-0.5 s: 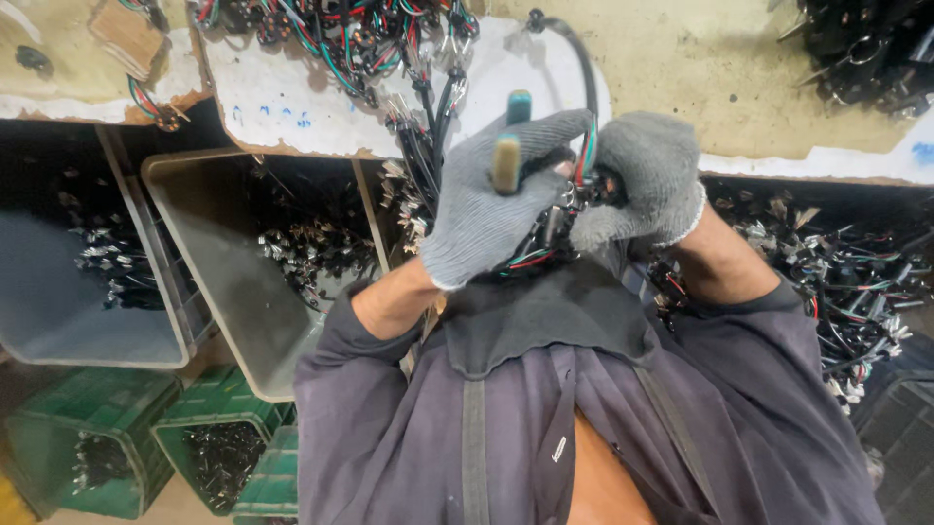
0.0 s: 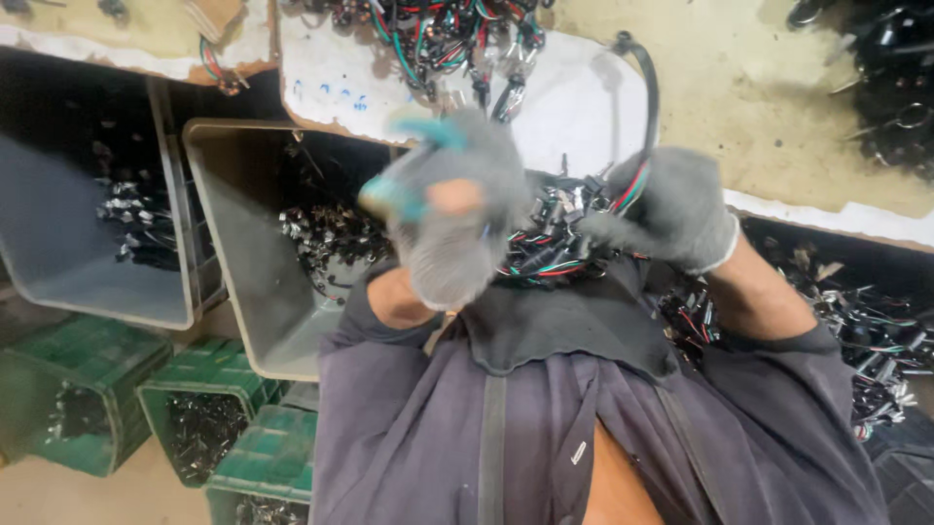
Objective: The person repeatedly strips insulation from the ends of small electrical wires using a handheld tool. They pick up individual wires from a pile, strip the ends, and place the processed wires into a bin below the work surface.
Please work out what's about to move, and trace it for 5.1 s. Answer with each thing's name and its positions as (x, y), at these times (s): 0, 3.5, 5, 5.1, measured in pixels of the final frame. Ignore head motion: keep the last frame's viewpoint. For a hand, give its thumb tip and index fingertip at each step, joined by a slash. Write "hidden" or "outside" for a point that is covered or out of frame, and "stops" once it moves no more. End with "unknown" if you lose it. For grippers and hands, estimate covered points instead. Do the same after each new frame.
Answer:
teal-handled pliers: (412, 168) (552, 98) (538, 129) (572, 157)
black cable with colored wires: hidden (638, 83) (664, 144) (682, 147)
left hand: (557, 248)/(567, 208) (551, 144)/(547, 126) (571, 175)/(597, 139) (606, 192)/(629, 155)

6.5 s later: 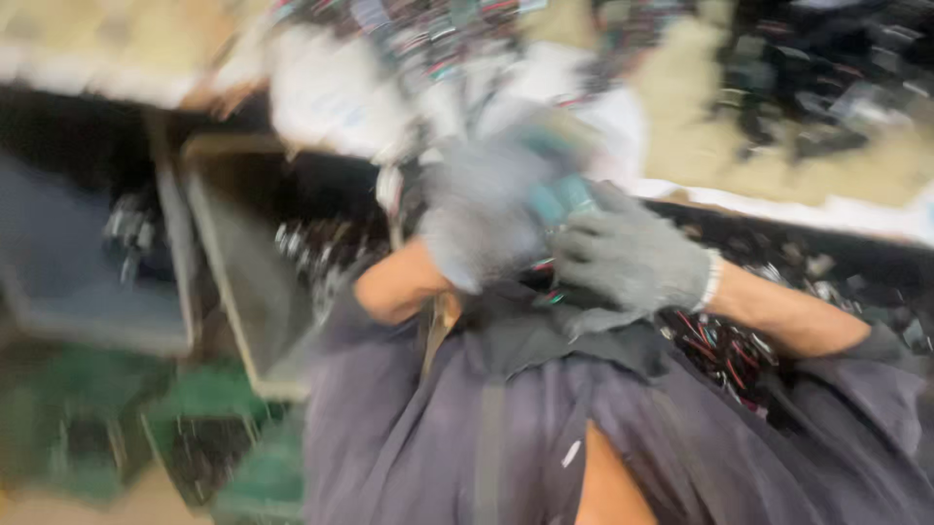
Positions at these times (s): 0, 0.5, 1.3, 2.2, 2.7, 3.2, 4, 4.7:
teal-handled pliers: (558, 172) (568, 100) (521, 106) (580, 397) (596, 104) (574, 101) (574, 164) (548, 352)
black cable with colored wires: hidden (592, 44) (584, 74) (515, 200) hidden hidden hidden hidden
black cable with colored wires: hidden hidden hidden hidden (616, 38) (627, 41) (654, 115) (558, 168)
left hand: (611, 195)/(603, 180) (556, 111)/(569, 94) (572, 139)/(588, 87) (621, 391)/(638, 361) (594, 123)/(574, 111) (584, 153)/(568, 107) (609, 196)/(620, 157) (589, 385)/(620, 367)
right hand: (578, 317)/(572, 253) (697, 64)/(743, 32) (596, 195)/(623, 166) (564, 298)/(565, 248) (735, 76)/(733, 76) (749, 123)/(747, 83) (582, 235)/(623, 184) (568, 282)/(573, 241)

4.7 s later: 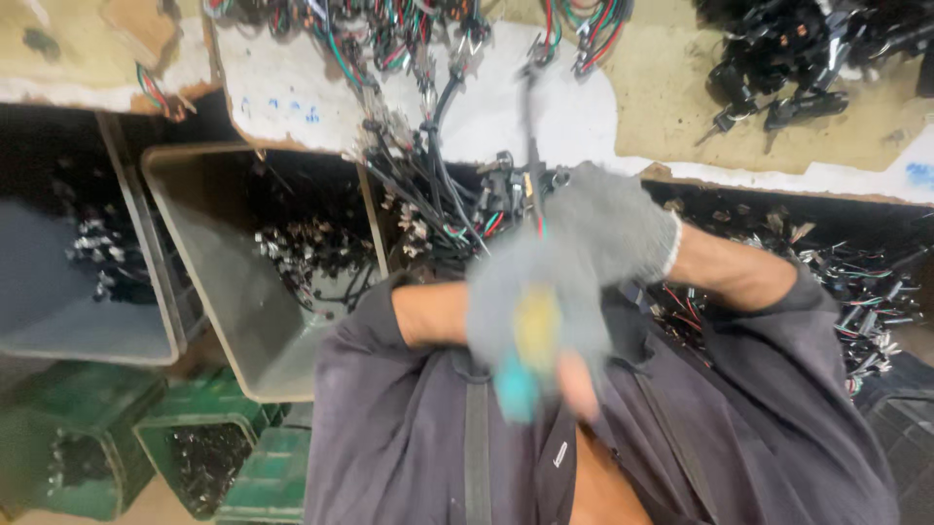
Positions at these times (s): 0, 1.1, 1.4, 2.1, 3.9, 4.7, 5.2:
teal-handled pliers: (528, 350) (546, 101) (558, 102) (514, 80) (540, 84) (382, 200) (526, 45)
black key switch barrel: hidden (710, 86) (818, 72) (634, 173) hidden hidden hidden
black cable with colored wires: hidden hidden hidden hidden (583, 20) (626, 123) hidden
black key switch barrel: hidden hidden hidden hidden (774, 56) (573, 215) hidden
left hand: (572, 382)/(605, 359) (554, 130)/(547, 113) (559, 131)/(566, 87) (559, 128)/(573, 90) (551, 104)/(549, 70) (525, 277)/(532, 240) (567, 52)/(541, 22)
right hand: (549, 271)/(552, 228) (712, 108)/(727, 85) (844, 71)/(764, 74) (583, 175)/(618, 143) outside (542, 232)/(574, 198) (575, 278)/(567, 209)

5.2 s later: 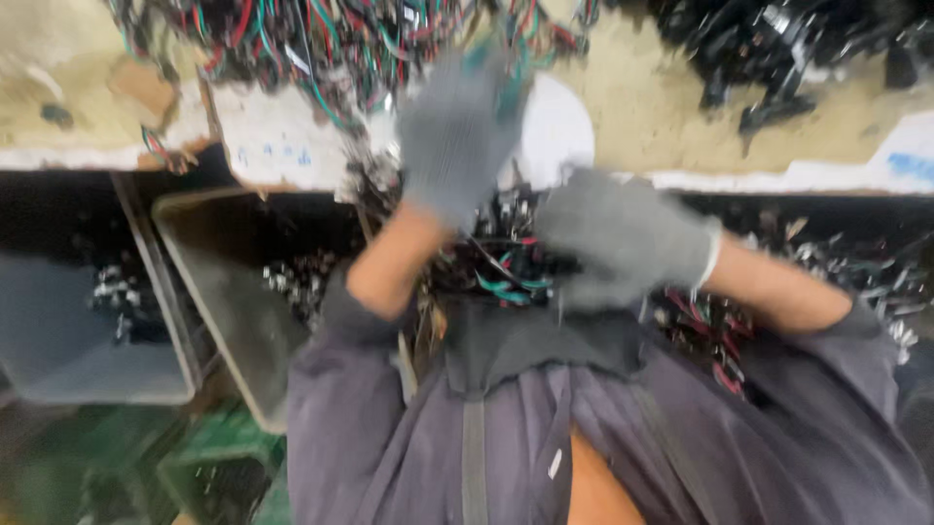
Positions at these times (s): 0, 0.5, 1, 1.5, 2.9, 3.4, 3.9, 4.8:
teal-handled pliers: (496, 80) (488, 81) (459, 122) (528, 175) (483, 96) (485, 94) (511, 80) (397, 195)
black cable with colored wires: hidden (491, 23) (504, 56) (548, 92) hidden hidden hidden hidden
black key switch barrel: hidden hidden (613, 169) (581, 187) hidden hidden hidden hidden
black cable with colored wires: hidden hidden hidden hidden (511, 17) (513, 13) outside (607, 146)
black key switch barrel: hidden hidden hidden hidden (681, 23) (645, 120) (625, 162) (564, 212)
left hand: (535, 83)/(508, 58) (505, 111)/(489, 84) (532, 138)/(537, 81) (549, 182)/(579, 138) (490, 114)/(488, 98) (500, 115)/(496, 91) (512, 106)/(514, 89) (496, 251)/(497, 233)
right hand: (565, 294)/(550, 228) (655, 11)/outside (555, 200)/(601, 147) (540, 238)/(539, 163) (659, 38)/(676, 11) (599, 126)/(627, 102) (582, 159)/(614, 141) (528, 239)/(543, 203)

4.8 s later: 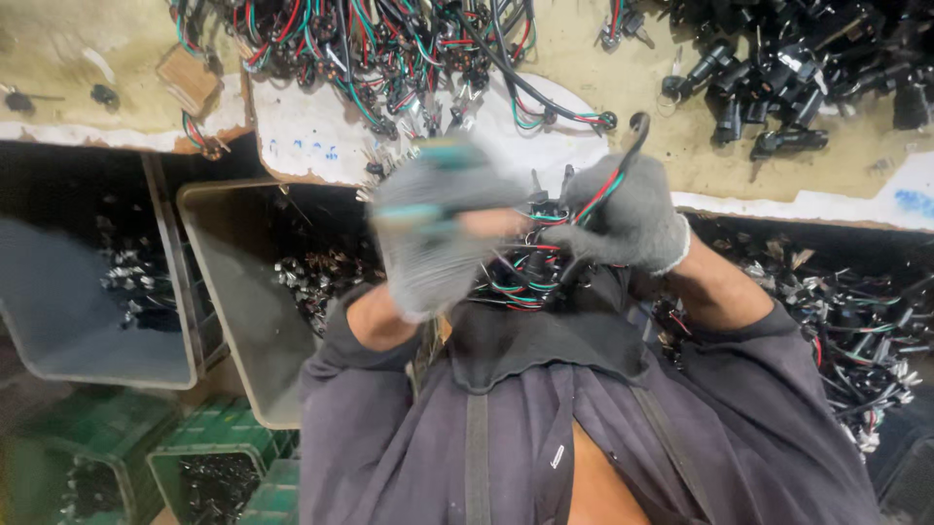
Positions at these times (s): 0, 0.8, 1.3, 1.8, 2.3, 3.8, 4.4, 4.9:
teal-handled pliers: (423, 190) (570, 100) (492, 121) (492, 126) (502, 117) (556, 62) (513, 109) (517, 129)
black key switch barrel: hidden hidden hidden hidden hidden hidden (758, 50) (679, 138)
left hand: (513, 250)/(516, 233) (557, 96)/(544, 91) (515, 138)/(484, 134) (499, 140)/(502, 128) (511, 126)/(519, 95) (573, 80)/(553, 76) (512, 135)/(519, 124) (507, 151)/(525, 133)
right hand: (544, 242)/(561, 208) (574, 260)/(585, 226) (673, 79)/(738, 28) (701, 117)/(741, 105) (661, 190)/(659, 185) (598, 221)/(592, 186) (726, 54)/(733, 37) (637, 194)/(637, 190)

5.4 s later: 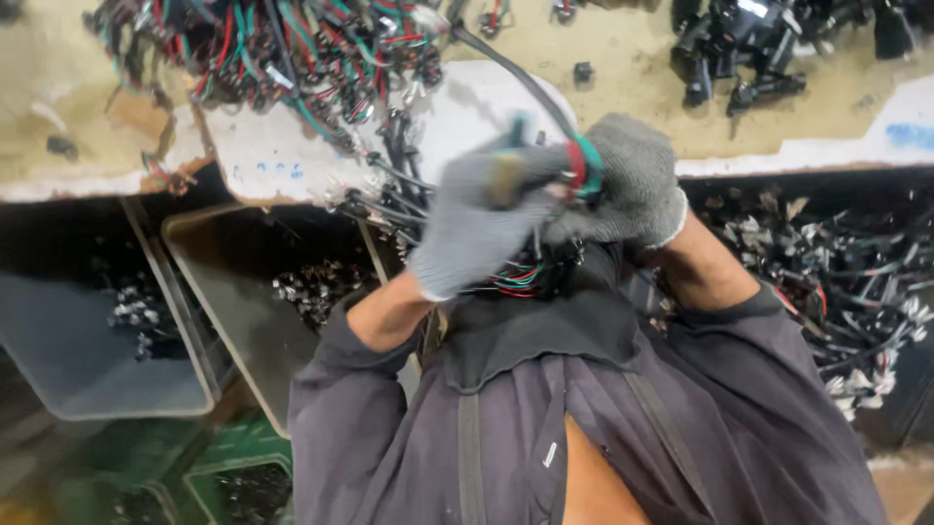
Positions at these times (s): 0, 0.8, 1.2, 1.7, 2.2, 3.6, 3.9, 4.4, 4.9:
teal-handled pliers: (509, 163) (544, 393) (498, 2) (486, 35) (483, 54) (326, 241) (535, 423) outside (491, 13)
black cable with colored wires: (533, 88) (460, 223) hidden hidden hidden hidden hidden hidden hidden
black cable with colored wires: hidden hidden hidden outside (476, 12) (546, 121) (491, 239) hidden hidden
black key switch barrel: hidden hidden hidden (703, 52) (614, 163) (550, 215) hidden hidden hidden
left hand: (543, 190)/(553, 153) (603, 317)/(575, 283) (500, 9)/(487, 13) (485, 62)/(488, 52) (496, 84)/(490, 69) (459, 260)/(474, 233) (574, 394)/(576, 370) outside (481, 37)/(495, 14)
right hand: (542, 227)/(568, 157) (542, 294)/(529, 250) unknown

